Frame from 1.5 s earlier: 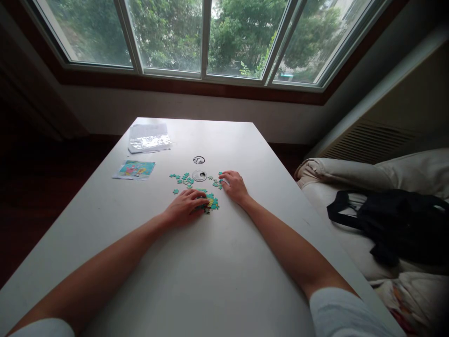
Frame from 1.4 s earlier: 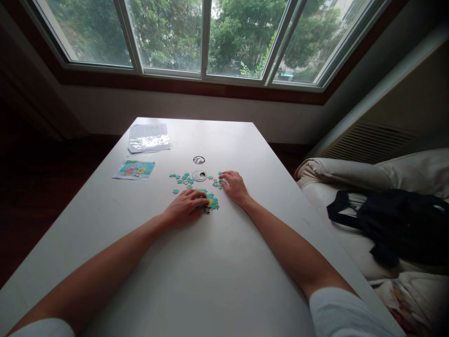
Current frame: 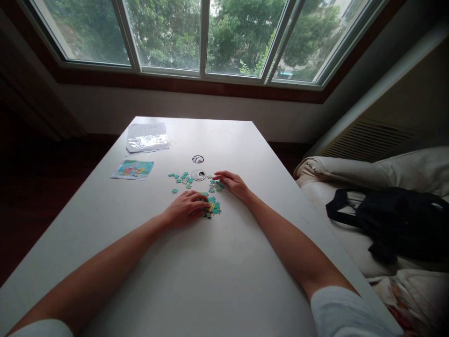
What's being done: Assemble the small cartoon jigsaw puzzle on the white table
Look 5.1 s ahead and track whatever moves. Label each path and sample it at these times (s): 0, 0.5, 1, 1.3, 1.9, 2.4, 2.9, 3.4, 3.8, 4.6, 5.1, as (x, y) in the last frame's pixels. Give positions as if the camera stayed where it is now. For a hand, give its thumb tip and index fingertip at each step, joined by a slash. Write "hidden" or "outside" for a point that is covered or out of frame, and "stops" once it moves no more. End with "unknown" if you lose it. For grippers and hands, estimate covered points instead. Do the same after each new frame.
small turquoise puzzle piece: hidden (229, 184) (229, 184) (227, 184) (223, 183) stops
left hand: (203, 210)/(211, 208) (198, 199)/(202, 199) (182, 185)/(183, 181) (181, 184)/(182, 178) (183, 187)/(187, 183) (183, 185)/(188, 182) (175, 180)/(178, 173) (209, 218)/(212, 218) (208, 217)/(214, 215) stops
right hand: (221, 178)/(215, 175) (237, 165)/(231, 168) (234, 166)/(229, 170) (224, 179)/(222, 180) (222, 183)/(221, 183) (224, 181)/(223, 181) (222, 182)/(222, 181) (223, 183)/(222, 182) (223, 184)/(221, 183) (223, 188)/(220, 185) (221, 184)/(217, 183)

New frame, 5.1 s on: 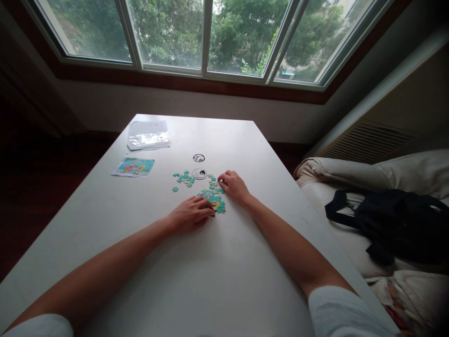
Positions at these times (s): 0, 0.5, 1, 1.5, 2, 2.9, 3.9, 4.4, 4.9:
partly assembled cartoon jigsaw puzzle: (210, 202) (211, 204) (212, 205) (214, 207) (216, 207) (217, 207) (210, 202) (205, 203) (205, 202)
small turquoise puzzle piece: (220, 182) (222, 181) (221, 180) (218, 180) (210, 186) (209, 191) (218, 181) (214, 182) (213, 182)
left hand: (207, 218)/(216, 216) (207, 219)/(215, 218) (206, 211)/(209, 211) (205, 209)/(208, 209) (201, 208)/(209, 209) (202, 208)/(211, 209) (199, 199)/(202, 199) (190, 192)/(193, 186) (191, 189)/(191, 176)
right hand: (221, 183)/(218, 182) (223, 184)/(220, 183) (224, 181)/(220, 181) (220, 180)/(216, 179) (212, 188)/(208, 186) (209, 191)/(206, 192) (218, 180)/(216, 181) (216, 183)/(214, 183) (214, 184)/(212, 184)

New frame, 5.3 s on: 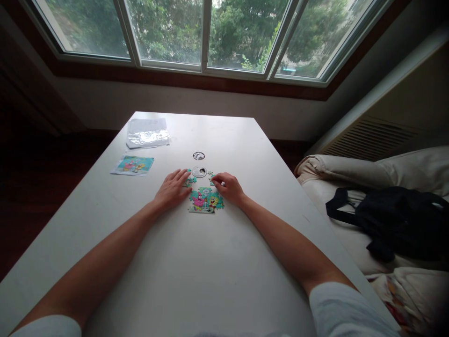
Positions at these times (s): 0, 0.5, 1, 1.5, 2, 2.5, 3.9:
left hand: (191, 188)/(192, 174) (189, 185)/(192, 180) (181, 182)/(187, 178) (177, 182)/(189, 179) (173, 179)/(181, 174) (170, 179)/(179, 172) (182, 188)/(190, 192)
right hand: (215, 182)/(212, 183) (214, 182)/(212, 182) (215, 182)/(212, 182) (215, 182)/(212, 182) (217, 180)/(214, 180) (217, 179)/(215, 180) (227, 174)/(222, 173)

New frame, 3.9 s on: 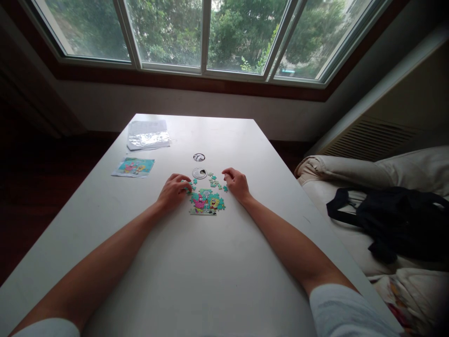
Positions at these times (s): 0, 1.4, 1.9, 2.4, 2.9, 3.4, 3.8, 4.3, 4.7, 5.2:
small turquoise puzzle piece: hidden (231, 186) (231, 186) (229, 185) (224, 184) (220, 182) (220, 182) (216, 182) (213, 186) (212, 188)
left hand: (183, 190)/(191, 193) (187, 189)/(193, 190) (187, 190)/(193, 190) (194, 194)/(199, 196) (198, 199)/(203, 201) (199, 200)/(204, 200) (202, 208)/(211, 203) stops
right hand: (227, 175)/(222, 174) (232, 172)/(228, 171) (233, 184)/(234, 183) (233, 187)/(233, 183) (228, 184)/(227, 182) (221, 181)/(223, 180) (219, 180)/(222, 180) (216, 184)/(215, 181) (215, 187)/(212, 186) (215, 188)/(211, 188)

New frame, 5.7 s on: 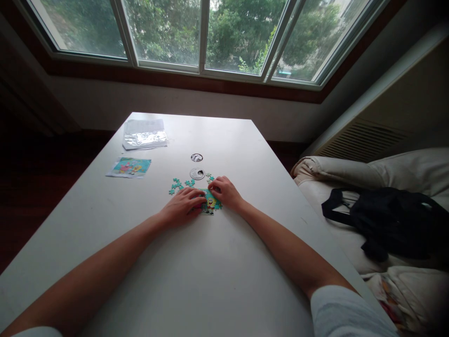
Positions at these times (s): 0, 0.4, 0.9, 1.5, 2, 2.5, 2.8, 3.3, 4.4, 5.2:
right hand: (212, 190)/(209, 191) (215, 187)/(211, 188) (214, 189)/(211, 191) (228, 179)/(223, 181) (229, 183)/(225, 184) (223, 191)/(222, 191) (223, 192)/(221, 191) (220, 184)/(218, 181) (220, 188)/(217, 186) (220, 195)/(217, 192)

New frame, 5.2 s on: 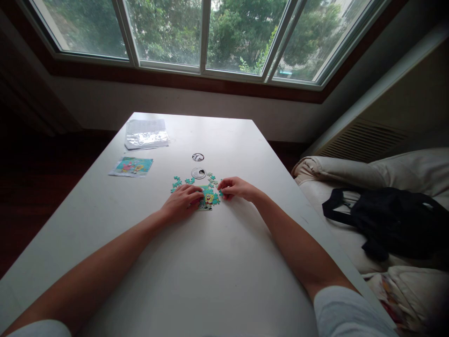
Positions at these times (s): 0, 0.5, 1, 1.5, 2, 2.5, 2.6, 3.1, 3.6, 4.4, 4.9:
right hand: (221, 193)/(218, 191) (224, 201)/(219, 200) (225, 199)/(220, 199) (222, 200)/(221, 199) (222, 200)/(222, 199) (222, 198)/(223, 197) (222, 190)/(223, 190) (226, 180)/(225, 181) (218, 184)/(216, 181) (217, 185)/(217, 182) (221, 182)/(218, 181)

